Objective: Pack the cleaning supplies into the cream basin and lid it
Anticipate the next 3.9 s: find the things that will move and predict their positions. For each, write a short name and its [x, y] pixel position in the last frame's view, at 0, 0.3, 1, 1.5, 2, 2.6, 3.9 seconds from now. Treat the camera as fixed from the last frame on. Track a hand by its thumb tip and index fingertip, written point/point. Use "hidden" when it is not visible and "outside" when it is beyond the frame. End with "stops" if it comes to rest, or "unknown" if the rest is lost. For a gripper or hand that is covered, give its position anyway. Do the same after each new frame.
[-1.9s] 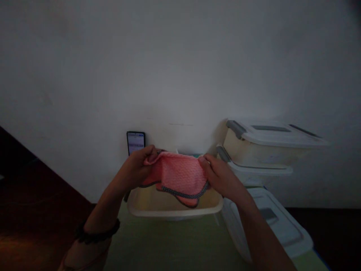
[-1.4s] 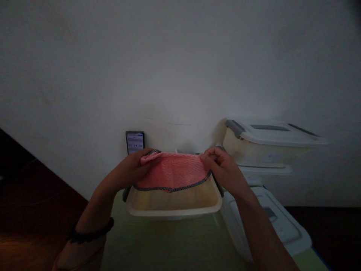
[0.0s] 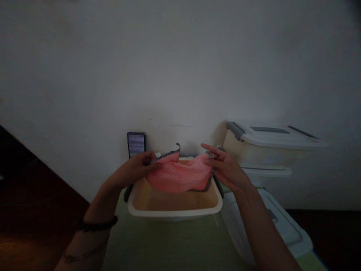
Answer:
pink cloth with checkered trim: [179, 175] [173, 169] [183, 160] [183, 166] [182, 158] [182, 165] [178, 188]
left hand: [161, 166]/[153, 168] [154, 159]/[150, 151] [161, 160]/[157, 154] [152, 158]/[152, 152] [145, 152]/[150, 146] [147, 151]/[155, 146] [179, 171]/[181, 150]
right hand: [205, 161]/[203, 146] [205, 167]/[200, 149] [218, 151]/[221, 151] [211, 158]/[206, 155] [221, 153]/[214, 146] [214, 154]/[211, 143] [186, 176]/[183, 159]

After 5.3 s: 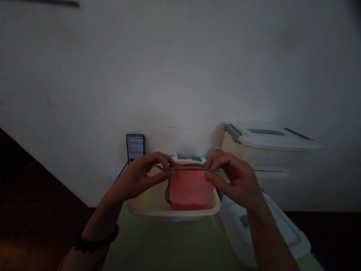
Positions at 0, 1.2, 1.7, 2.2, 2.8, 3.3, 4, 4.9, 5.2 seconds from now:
pink cloth with checkered trim: [191, 188] [177, 187] [176, 185] [175, 184] [174, 184] [176, 184] [179, 195] [192, 192] [201, 185]
left hand: [171, 174]/[168, 173] [164, 172]/[162, 173] [162, 169]/[157, 171] [161, 166]/[160, 164] [161, 165]/[155, 166] [162, 163]/[159, 158] [178, 180]/[182, 178] [183, 188]/[181, 178] [177, 190]/[173, 182]
right hand: [208, 174]/[212, 172] [205, 176]/[214, 180] [204, 176]/[212, 178] [203, 174]/[211, 174] [203, 172]/[209, 174] [205, 171]/[208, 163] [191, 186]/[187, 175] [203, 171]/[201, 169] [233, 155]/[232, 155]

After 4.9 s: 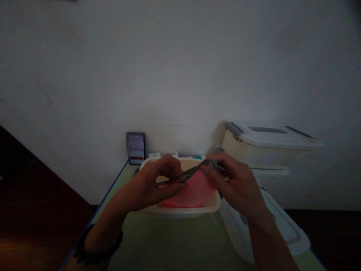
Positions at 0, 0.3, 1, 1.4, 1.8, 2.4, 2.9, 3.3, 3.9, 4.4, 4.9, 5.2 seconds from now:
pink cloth with checkered trim: [192, 190] [201, 183] [202, 180] [202, 172] [195, 172] [187, 169] [177, 167] [169, 171] [168, 195] [177, 184] [186, 173] [189, 168]
left hand: [183, 186]/[181, 176] [177, 188]/[173, 180] [173, 193]/[177, 179] [166, 183]/[165, 183] [159, 168]/[159, 172] [151, 153]/[153, 155] [138, 142]/[141, 140] [142, 149]/[139, 145] [176, 178]/[177, 177] [164, 172]/[164, 160] [174, 165]/[177, 155] [180, 176]/[186, 174]
right hand: [203, 169]/[201, 166] [233, 152]/[233, 153] [238, 149]/[240, 150] [237, 150]/[238, 152] [232, 153]/[232, 152] [229, 161]/[226, 161] [221, 170]/[215, 168] [209, 177]/[204, 176] [186, 198]/[182, 172] [193, 171]/[189, 169] [208, 153]/[202, 155] [215, 145]/[209, 148]

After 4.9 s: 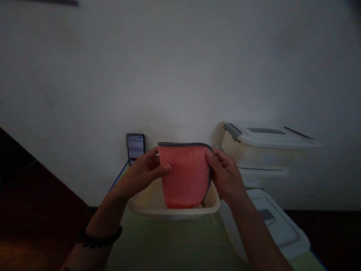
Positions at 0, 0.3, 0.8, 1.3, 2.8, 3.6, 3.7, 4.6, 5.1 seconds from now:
pink cloth with checkered trim: [185, 175] [189, 170] [176, 173] [183, 178] [175, 175] [184, 167] [182, 168] [174, 174] [181, 173]
left hand: [173, 167]/[177, 156] [179, 177]/[185, 176] [171, 154]/[169, 158] [163, 161]/[160, 151] [159, 154]/[159, 157] [178, 174]/[174, 167] [177, 173]/[171, 165] [166, 150]/[161, 157] [173, 161]/[168, 158]
right hand: [207, 154]/[201, 156] [214, 147]/[208, 150] [198, 163]/[199, 138] [205, 156]/[205, 154] [204, 164]/[202, 162] [208, 149]/[203, 151] [202, 153]/[200, 146] [185, 178]/[179, 165] [195, 157]/[187, 163]

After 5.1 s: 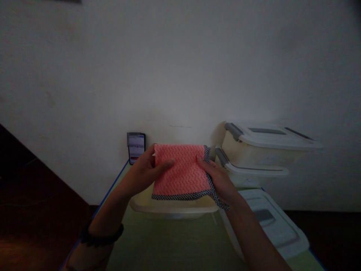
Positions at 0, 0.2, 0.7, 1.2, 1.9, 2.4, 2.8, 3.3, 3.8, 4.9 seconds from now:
pink cloth with checkered trim: [182, 172] [178, 169] [175, 174] [178, 169] [176, 166] [178, 177] [168, 192] [165, 204] hidden [154, 213]
left hand: [174, 160]/[169, 157] [172, 165]/[170, 157] [165, 171]/[167, 168] [162, 162]/[157, 143] [163, 169]/[166, 156] [163, 177]/[159, 180] [149, 163]/[151, 157] [153, 170]/[156, 166] stops
right hand: [196, 156]/[188, 162] [191, 165]/[185, 162] [187, 167]/[185, 169] [190, 160]/[185, 159] [184, 179]/[186, 152] [188, 174]/[189, 170] [169, 185]/[168, 186] [166, 189]/[161, 191] unknown

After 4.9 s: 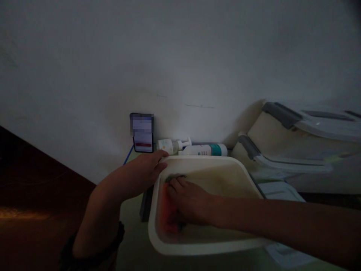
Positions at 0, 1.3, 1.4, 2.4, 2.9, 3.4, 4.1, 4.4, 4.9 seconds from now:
pink cloth with checkered trim: [169, 209] [176, 239] stops
cream plastic basin: [206, 207] [183, 202] [188, 202] [202, 228] [199, 233] [197, 234] [212, 229] stops
white bottle with teal label: [205, 151] [205, 151] [205, 151] [205, 151] [199, 150] [199, 151] [234, 128] [216, 157] [212, 191]
right hand: [170, 222]/[167, 191] [192, 190]/[190, 180] [199, 186]/[193, 178] [221, 178]/[217, 173] [205, 154]/[200, 147] [198, 163]/[194, 151] [231, 157]/[241, 122] [227, 203]/[229, 151] [234, 251]/[217, 180]

